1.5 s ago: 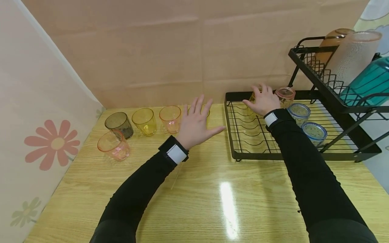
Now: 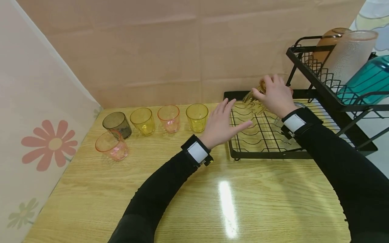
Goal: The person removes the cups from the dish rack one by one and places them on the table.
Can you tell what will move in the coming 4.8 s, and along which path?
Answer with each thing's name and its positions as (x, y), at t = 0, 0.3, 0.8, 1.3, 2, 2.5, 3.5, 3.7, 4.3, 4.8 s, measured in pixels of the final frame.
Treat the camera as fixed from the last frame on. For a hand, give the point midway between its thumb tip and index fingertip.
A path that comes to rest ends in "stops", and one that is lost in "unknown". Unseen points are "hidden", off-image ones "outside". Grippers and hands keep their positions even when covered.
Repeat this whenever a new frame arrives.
yellow translucent cup: (255, 100) (249, 105) (233, 109) (210, 115) (202, 119) (191, 139) (154, 143) (151, 143) (148, 142) (145, 143)
left hand: (247, 109) (236, 105) (210, 104) (197, 101) (194, 107) (185, 123) (156, 133) (154, 133) (149, 133) (149, 133)
right hand: (262, 86) (260, 89) (243, 95) (222, 102) (209, 112) (206, 144) (231, 147) (234, 146) (244, 140) (256, 136)

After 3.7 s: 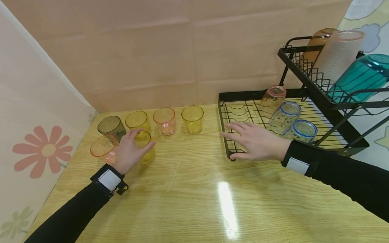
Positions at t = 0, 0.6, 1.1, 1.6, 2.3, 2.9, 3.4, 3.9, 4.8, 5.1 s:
clear blue-rimmed cup: (300, 132) (300, 132) (300, 132) hidden hidden (291, 135) (291, 135) (278, 132) (245, 125) (225, 122)
left hand: (149, 137) (145, 137) (144, 136) (159, 123) (208, 118) (240, 128) (254, 134) (252, 134) (225, 130) (210, 126)
right hand: (229, 146) (239, 141) (251, 136) (262, 130) (286, 117) (296, 132) (296, 124) unknown

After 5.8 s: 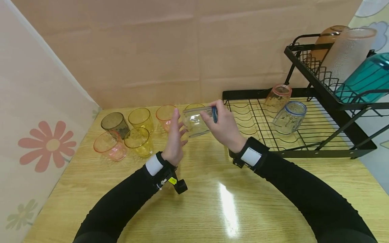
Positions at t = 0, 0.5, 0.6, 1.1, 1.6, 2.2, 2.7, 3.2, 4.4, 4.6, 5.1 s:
clear blue-rimmed cup: (199, 121) (194, 121) (194, 122) (192, 134) (181, 144) (178, 144) (174, 142) (173, 142) (167, 139) stops
left hand: (180, 112) (186, 108) (186, 109) (186, 119) (187, 132) (185, 135) (182, 133) (179, 132) (216, 110) unknown
right hand: (208, 109) (202, 112) (202, 114) (199, 135) (211, 149) (227, 147) (238, 141) (251, 132) (264, 100) (266, 98) (283, 92)

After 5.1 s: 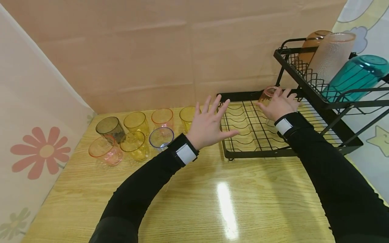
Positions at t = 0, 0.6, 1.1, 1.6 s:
clear blue-rimmed cup: (279, 117) (276, 118) (273, 112) (255, 112)
right hand: (274, 94) (282, 101) (278, 94) (262, 93)

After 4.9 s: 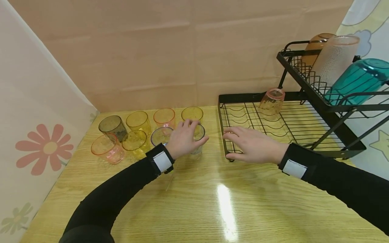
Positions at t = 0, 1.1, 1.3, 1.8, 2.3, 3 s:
left hand: (207, 131) (205, 135) (204, 135) (204, 125) (218, 109) (251, 110)
right hand: (228, 147) (248, 129) (252, 125) (254, 114) (255, 101) (266, 87)

